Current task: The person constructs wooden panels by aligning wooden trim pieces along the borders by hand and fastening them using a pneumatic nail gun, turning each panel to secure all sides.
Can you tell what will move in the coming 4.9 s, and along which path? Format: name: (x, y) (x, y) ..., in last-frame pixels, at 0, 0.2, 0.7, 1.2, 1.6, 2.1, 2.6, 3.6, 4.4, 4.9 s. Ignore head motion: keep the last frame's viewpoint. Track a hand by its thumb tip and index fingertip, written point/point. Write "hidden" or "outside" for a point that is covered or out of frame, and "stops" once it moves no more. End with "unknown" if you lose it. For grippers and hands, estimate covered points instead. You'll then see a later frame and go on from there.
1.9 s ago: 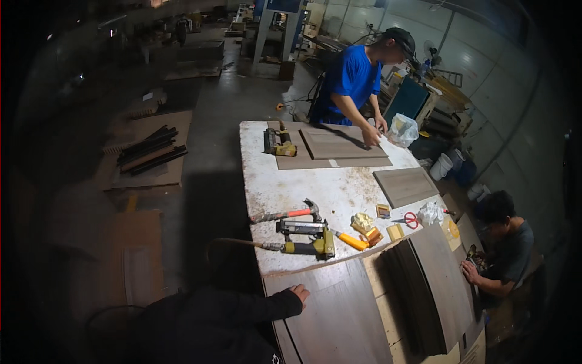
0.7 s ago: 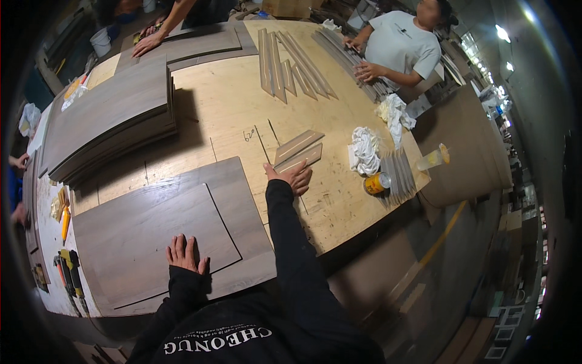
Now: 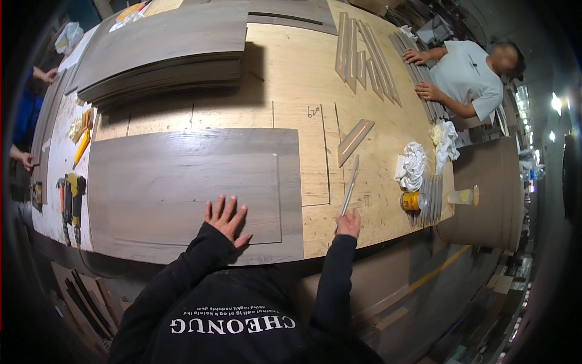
short mitered trim piece: (349, 188) (325, 203) (304, 236) (264, 222) (267, 194) (278, 185) (277, 187) (292, 189) hidden hidden
short mitered trim piece: (355, 140) (355, 140) (355, 140) (355, 140) (355, 140) (355, 140) (355, 140) (365, 132) (345, 202) (345, 202)
long mitered trim piece: (343, 45) (343, 45) (343, 45) (343, 45) (343, 45) hidden hidden hidden (343, 46) (327, 51)
long mitered trim piece: (352, 54) (352, 54) (352, 54) (352, 54) (352, 54) hidden hidden hidden (354, 53) (338, 57)
right hand: (338, 216)/(352, 209) (321, 234)/(320, 219) (297, 272)/(295, 249) (264, 262)/(268, 232) (289, 188)/(292, 176) (280, 180)/(281, 172) (280, 180)/(281, 175) (352, 148)/(374, 133) (359, 157)/(376, 147) (361, 155)/(381, 144)

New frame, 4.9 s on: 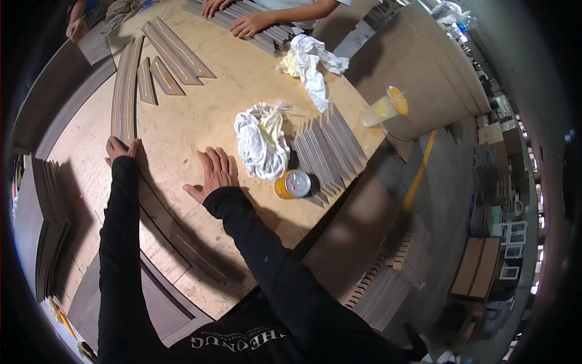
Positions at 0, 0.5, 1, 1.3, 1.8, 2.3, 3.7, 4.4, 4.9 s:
short mitered trim piece: (198, 259) (205, 245) (251, 192) stops
long mitered trim piece: (119, 96) (117, 178) (157, 237) (152, 226) (140, 240) outside (140, 359) (156, 362) (156, 362)
long mitered trim piece: (131, 91) (138, 159) (176, 192) (177, 192) (172, 175) (187, 176) (187, 176) (187, 176) (153, 223)
left hand: (136, 141)/(111, 136) (165, 223)/(128, 210) (220, 281)/(183, 264) (229, 260)/(187, 241) (193, 285)/(157, 271) (163, 360)/(127, 341) (147, 347)/(135, 336) (142, 349)/(123, 339) (134, 329)/(121, 318)
right hand: (192, 187)/(206, 152) (220, 262)/(223, 233) (219, 260)/(226, 222) (226, 256)/(224, 215) (212, 243)/(219, 214) (127, 301)/(116, 283) (212, 290)/(215, 284) (236, 237)/(253, 223) (189, 259)/(193, 256)

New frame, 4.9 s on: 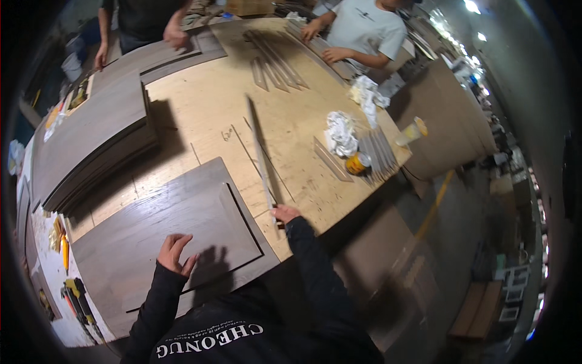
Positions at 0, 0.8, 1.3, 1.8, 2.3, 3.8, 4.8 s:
long mitered trim piece: (262, 164) (199, 236) (181, 265) (189, 283) (192, 280) (142, 177) (158, 211)
left hand: (195, 257)/(189, 238) (176, 210)/(190, 206) (166, 247)/(168, 241) (162, 269)/(164, 259) (160, 269)/(163, 258) (140, 210)/(110, 176) (148, 236)/(153, 215)
right hand: (271, 208)/(269, 211) (255, 313)/(238, 294) (261, 316)/(240, 304) (261, 310)/(242, 307) (260, 291)/(246, 295) (172, 245)/(163, 220) (217, 230)/(208, 205)

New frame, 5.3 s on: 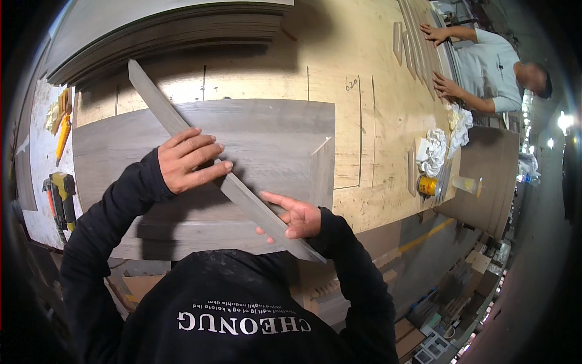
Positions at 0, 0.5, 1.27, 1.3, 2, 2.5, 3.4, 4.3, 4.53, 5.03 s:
short mitered trim piece: (412, 171) (412, 171) (412, 171) (412, 171) (412, 171) (412, 171) (405, 158) (107, 197) (110, 192) (79, 194)
long mitered trim piece: (223, 177) (225, 140) (231, 144) (231, 144) (222, 142) (227, 143) (209, 135) stops
left hand: (209, 166)/(228, 159) (202, 152)/(216, 122) (220, 157)/(230, 132) (222, 157)/(231, 133) (223, 160)/(231, 131) (271, 150)/(282, 128) (209, 219)/(202, 205) (126, 215)/(113, 211) (128, 206)/(110, 201) (100, 204)/(95, 200)
right hand: (287, 234)/(267, 192) (310, 176)/(330, 160) (310, 175)/(328, 160) (309, 175)/(328, 160) (307, 171)/(325, 157) (305, 169)/(324, 155) (397, 174)/(410, 166) (301, 167)/(321, 148) (323, 170)/(343, 155) (324, 165)/(337, 150)

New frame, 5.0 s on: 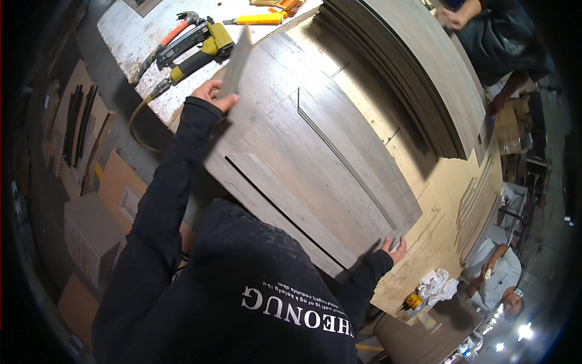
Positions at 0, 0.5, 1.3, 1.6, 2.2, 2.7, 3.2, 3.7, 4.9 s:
gray wood-grain center panel: (311, 185) (311, 185) (311, 185) (333, 191) (314, 187) (314, 195) (300, 191) (270, 204) (257, 205)
short mitered trim piece: (379, 248) (379, 248) (379, 248) (393, 252) (384, 249) (388, 241) (390, 219) (307, 246) (300, 235)
short mitered trim piece: (235, 69) (266, 117) (263, 116) (276, 126) (270, 126) (244, 144) (222, 183) (215, 196) (217, 195)
long mitered trim piece: (282, 209) (282, 209) (282, 209) (299, 217) (285, 210) (288, 223) (286, 232) (276, 250) (266, 250)
long mitered trim piece: (355, 159) (355, 159) (355, 159) (366, 168) (352, 164) (343, 160) (316, 153) (271, 178) (257, 171)
left hand: (239, 100)/(227, 89) (258, 143)/(248, 117) (261, 140)/(251, 111) (270, 129)/(271, 104) (283, 87)/(298, 79) (268, 117)/(276, 98) (202, 219)/(193, 199) (226, 237)/(216, 221) (227, 237)/(219, 223)
right hand: (387, 238)/(401, 236) (388, 247)/(393, 247) (386, 240)/(390, 240) (385, 257)/(386, 255) (374, 233)/(381, 237) (383, 229)/(393, 232) (356, 208)/(376, 190) (233, 239)/(230, 220) (236, 237)/(235, 223)

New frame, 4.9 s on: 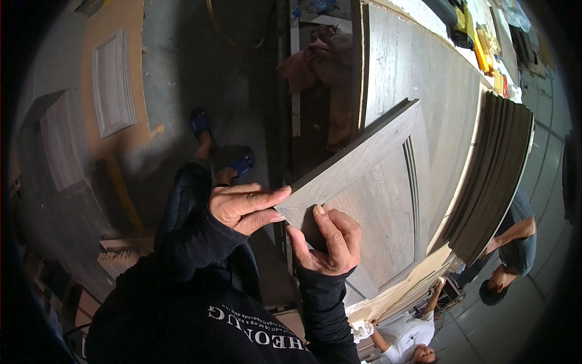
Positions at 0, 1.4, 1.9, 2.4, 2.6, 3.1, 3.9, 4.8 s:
gray wood-grain center panel: (377, 211) (419, 235) (430, 228) (426, 183) (421, 175) (430, 188) (376, 218) (394, 240)
short mitered trim piece: (400, 275) (401, 292) (409, 291) (405, 275) (404, 273) (406, 276) (395, 271) (478, 167)
short mitered trim piece: (356, 161) (367, 147) (380, 153) (375, 162) (376, 164) (375, 158) (334, 118) (296, 254)
long mitered trim piece: (344, 272) (376, 291) (389, 277) (393, 234) (393, 225) (398, 235) (348, 249) (389, 194)
long mitered trim piece: (423, 182) (458, 209) (466, 208) (455, 171) (449, 164) (458, 172) (416, 193) (406, 268)
yellow pneumatic nail gun: (455, 20) (455, 20) outside (252, 110) (250, 119) (257, 114) (425, 5) hidden
left hand: (276, 216)/(286, 189) (427, 26)/(459, 13) outside (218, 124)/(247, 110) (221, 130)/(247, 118) (218, 125)/(240, 108) (396, 89)/(401, 86) (261, 226)/(275, 208)
right hand: (294, 225)/(321, 211) (309, 207)/(332, 189) (322, 205)/(348, 187) (311, 211)/(336, 196) (309, 212)/(336, 197) (312, 211)/(336, 197) (347, 244)/(342, 263) (281, 243)/(316, 234)

